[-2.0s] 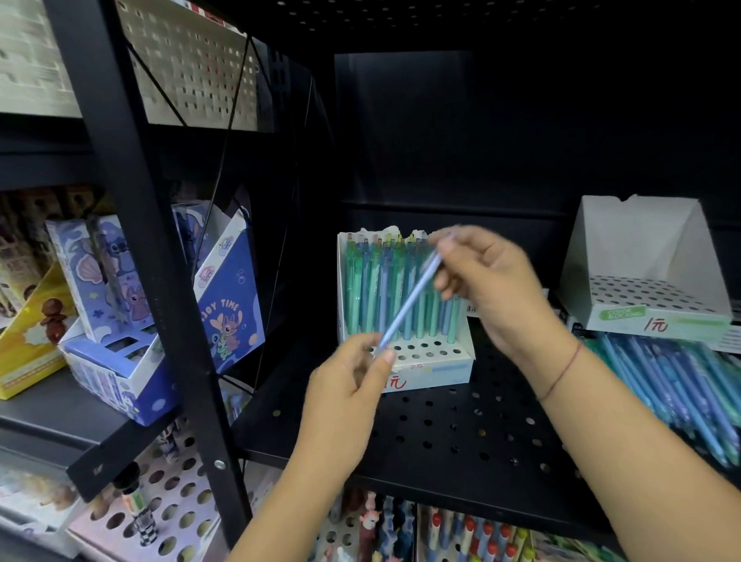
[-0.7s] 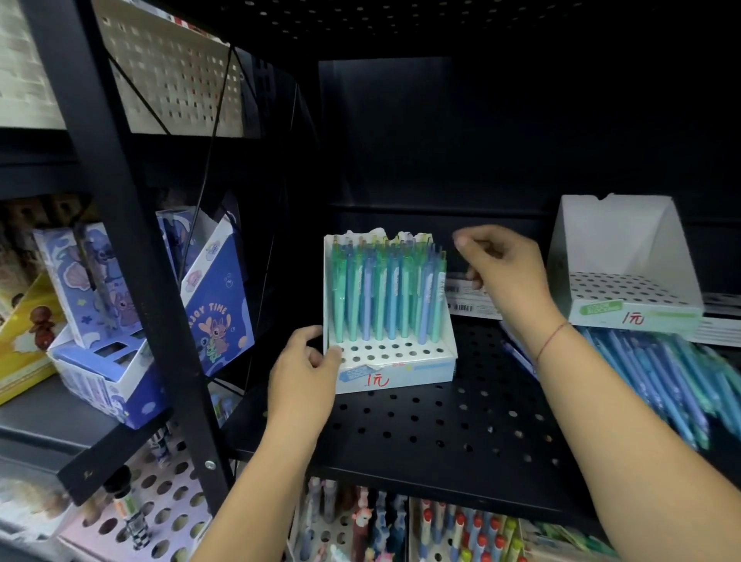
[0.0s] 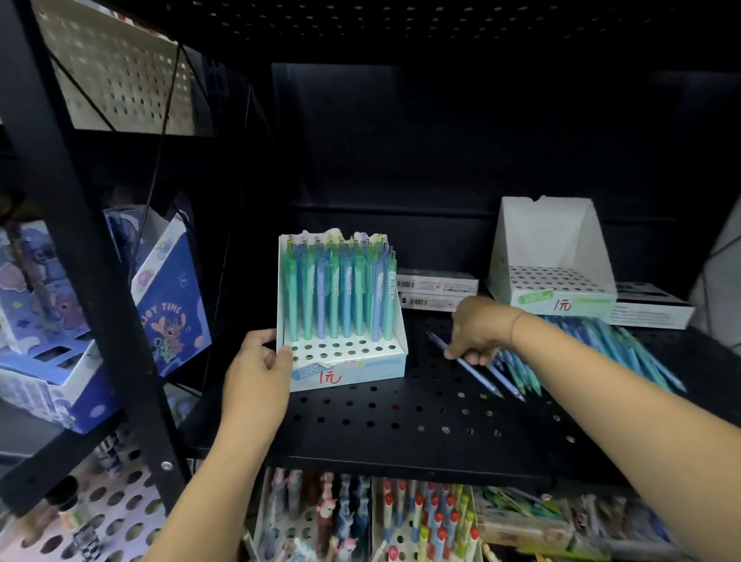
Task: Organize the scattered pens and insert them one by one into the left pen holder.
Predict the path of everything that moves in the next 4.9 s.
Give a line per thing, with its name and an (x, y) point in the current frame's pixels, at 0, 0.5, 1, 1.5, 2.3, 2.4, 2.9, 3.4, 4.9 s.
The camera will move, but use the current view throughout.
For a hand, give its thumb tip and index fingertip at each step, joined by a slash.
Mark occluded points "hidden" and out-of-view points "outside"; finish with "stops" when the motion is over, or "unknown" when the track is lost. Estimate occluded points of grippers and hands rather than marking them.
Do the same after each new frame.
lavender-blue pen: hidden (480, 363) (477, 365) (441, 311) (364, 283) (364, 285) (360, 295) (365, 299) (365, 299)
lavender-blue pen: hidden (470, 347) (454, 349) (431, 270) (280, 271) (293, 275) (319, 279) (342, 296) hidden
lavender-blue pen: (465, 365) (474, 364) (455, 359) (424, 295) (267, 294) (274, 295) (295, 299) (321, 305) (337, 310)
left hand: (284, 342)/(280, 327) (302, 342)/(291, 329) (301, 341)/(289, 328) (312, 329)/(298, 300) (285, 330)/(311, 329) (287, 329)/(313, 327) (300, 336)/(323, 350) (317, 342)/(341, 341) (326, 348)/(341, 349)
right hand: (447, 356)/(461, 352) (453, 359)/(484, 350) (449, 364)/(466, 346) (414, 286)/(424, 296) (360, 259)/(368, 203) (361, 262)/(364, 210) (365, 266)/(365, 243) (360, 258)/(355, 239) (347, 277)/(337, 258)

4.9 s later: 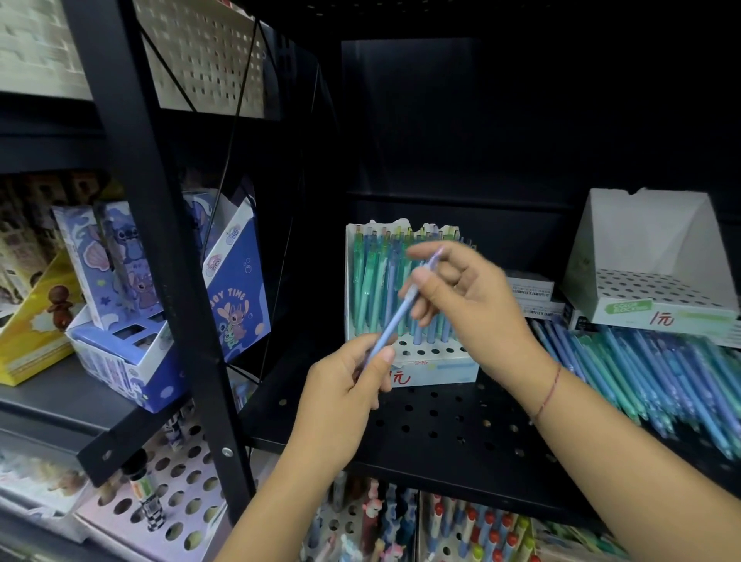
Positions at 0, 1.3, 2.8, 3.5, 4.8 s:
lavender-blue pen: (404, 308) (421, 298) (421, 298) (421, 298) hidden
lavender-blue pen: hidden hidden (545, 354) (559, 305) (432, 317)
light blue pen: hidden hidden (532, 372) (549, 307) (419, 309)
lavender-blue pen: hidden hidden hidden (556, 259) (412, 303)
green pen: hidden hidden hidden (537, 319) (400, 296)
light blue pen: hidden hidden hidden (533, 264) (385, 288)
left hand: (389, 347)/(406, 350) (375, 344)/(343, 296) (375, 346)/(346, 297) (376, 346)/(347, 296) (419, 347)/(435, 368)
right hand: (416, 273)/(406, 252) (522, 260)/(522, 261) (514, 376)/(537, 352) (524, 271)/(539, 282) (378, 308)/(410, 329)

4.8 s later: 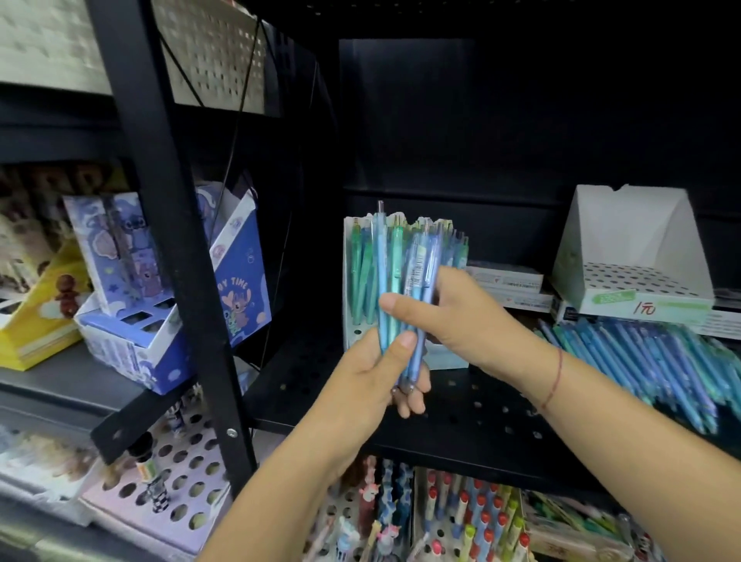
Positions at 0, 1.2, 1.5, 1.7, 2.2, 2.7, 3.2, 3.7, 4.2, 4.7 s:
lavender-blue pen: (426, 304) (395, 282) (388, 286) (387, 288) hidden hidden hidden hidden hidden hidden
light blue pen: (415, 295) (350, 282) (353, 284) (354, 283) (374, 296) (388, 280) (374, 291) (374, 291) hidden hidden
lavender-blue pen: (408, 290) (338, 283) (339, 285) (340, 284) (361, 286) (325, 281) (338, 285) (357, 285) (407, 258) (371, 285)
green pen: (396, 284) (326, 275) (328, 277) (329, 276) (349, 280) (313, 275) (326, 278) (343, 279) (300, 271) (319, 276)
light blue pen: (382, 276) (314, 272) (316, 274) (316, 276) (333, 285) (297, 275) (312, 276) (320, 280) (277, 278) (297, 277)
left hand: (414, 330)/(429, 351) (335, 310)/(361, 321) (336, 313)/(362, 323) (337, 314)/(361, 326) (352, 321)/(377, 336) (327, 312)/(352, 322) (334, 316)/(361, 323) (349, 318)/(375, 326) (320, 310)/(348, 308) (330, 315)/(360, 318)
right hand: (376, 294)/(405, 316) (370, 282)/(392, 206) (377, 273)/(386, 218) (392, 258)/(394, 223) (373, 269)/(378, 233) (390, 255)/(406, 212) (380, 263)/(380, 224) (378, 258)/(381, 216) (413, 234)/(440, 198) (366, 269)/(367, 219)

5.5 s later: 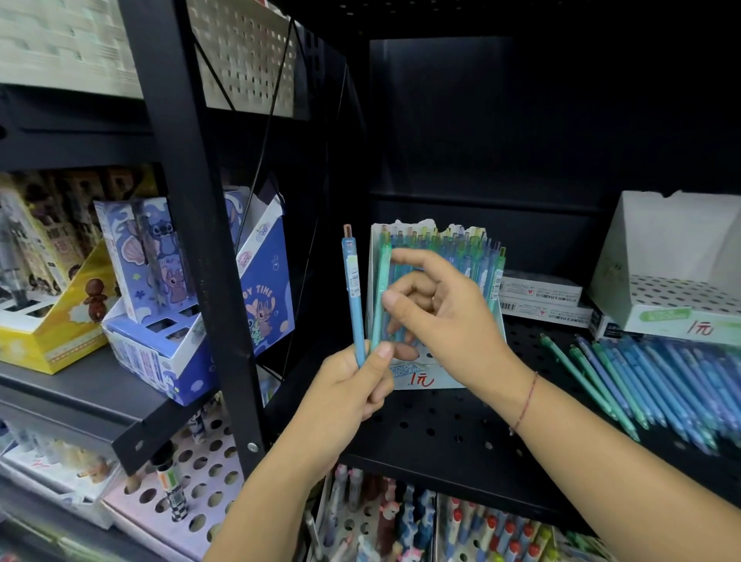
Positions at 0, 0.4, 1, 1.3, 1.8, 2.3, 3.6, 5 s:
green pen: (380, 295) (441, 260) (389, 304) stops
light blue pen: (353, 294) (307, 292) (312, 291) (341, 290) (389, 307) (445, 284) (406, 304) (406, 304)
green pen: hidden hidden hidden hidden hidden hidden (600, 387) (597, 303)
lavender-blue pen: hidden hidden hidden hidden hidden hidden (606, 379) (589, 280)
left hand: (388, 340)/(419, 357) (358, 326)/(391, 335) (359, 327)/(371, 362) (373, 335)/(384, 370) (396, 349)/(411, 380) (377, 338)/(360, 325) (386, 350)/(370, 304) (388, 350)/(371, 305)
right hand: (383, 292)/(385, 254) (439, 246)/(485, 181) (379, 306)/(384, 238) (389, 295)/(384, 242) (391, 285)/(395, 241) (447, 248)/(477, 202) (565, 322)/(591, 330) (549, 283)/(552, 291)

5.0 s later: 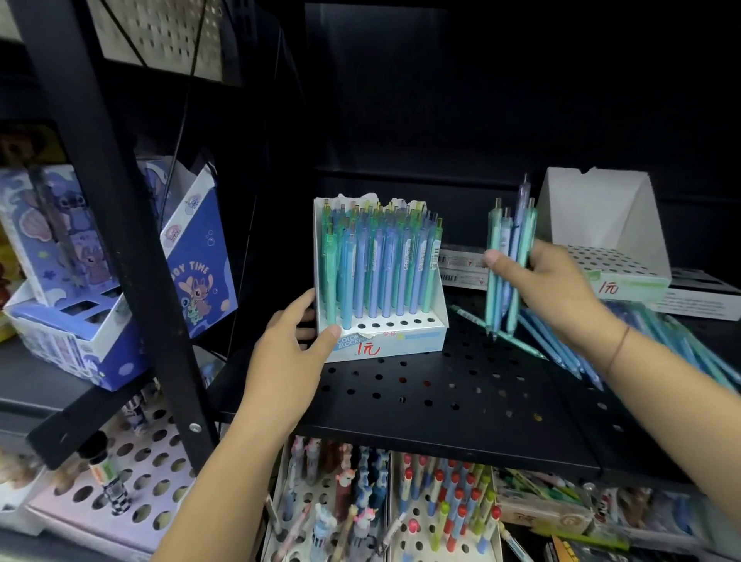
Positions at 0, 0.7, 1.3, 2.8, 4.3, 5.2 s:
green pen: (521, 267) (487, 281) (387, 263) (363, 278) stops
lavender-blue pen: (514, 246) (472, 288) (353, 268) (407, 252) (378, 277) (378, 277)
light blue pen: (502, 272) (466, 272) (343, 265) (331, 265) (407, 264) (394, 277)
green pen: (493, 264) (456, 266) (334, 260) (316, 273) (335, 279) (347, 288)
left hand: (334, 322)/(316, 280) (404, 318)/(392, 270) (348, 306)/(369, 328) (328, 315)/(353, 323) (339, 322)/(369, 331) (347, 328)/(374, 341)
right hand: (482, 251)/(484, 258) (442, 273)/(451, 295) (378, 255)/(377, 204) (428, 211)/(430, 191) (434, 209)/(428, 192) (400, 239)/(396, 217)

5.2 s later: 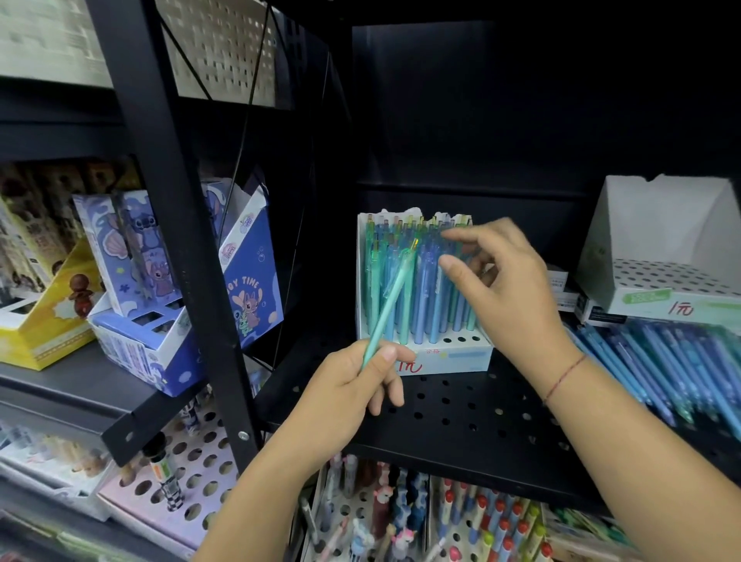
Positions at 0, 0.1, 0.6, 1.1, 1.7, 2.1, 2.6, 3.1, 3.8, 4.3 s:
green pen: (389, 304) (395, 305) (489, 268) (454, 292) stops
bunch of blue and green pens: hidden hidden hidden hidden (595, 359) (577, 360) (569, 358) (574, 366) (561, 317) (518, 298)
left hand: (389, 345)/(416, 359) (392, 347)/(419, 361) (389, 330)/(356, 287) (401, 339)/(357, 277) (397, 338)/(353, 278) (399, 340)/(354, 278) (397, 340)/(355, 278) (398, 341)/(356, 280) (420, 325)/(397, 282) (520, 329)/(546, 350)
right hand: (444, 255)/(441, 233) (447, 248)/(441, 229) (503, 219)/(523, 199) (454, 252)/(455, 240) (568, 321)/(626, 339) (524, 351)/(569, 331) (528, 364)/(561, 345) (540, 372)/(559, 355) (528, 310)/(553, 312) (490, 285)/(501, 296)

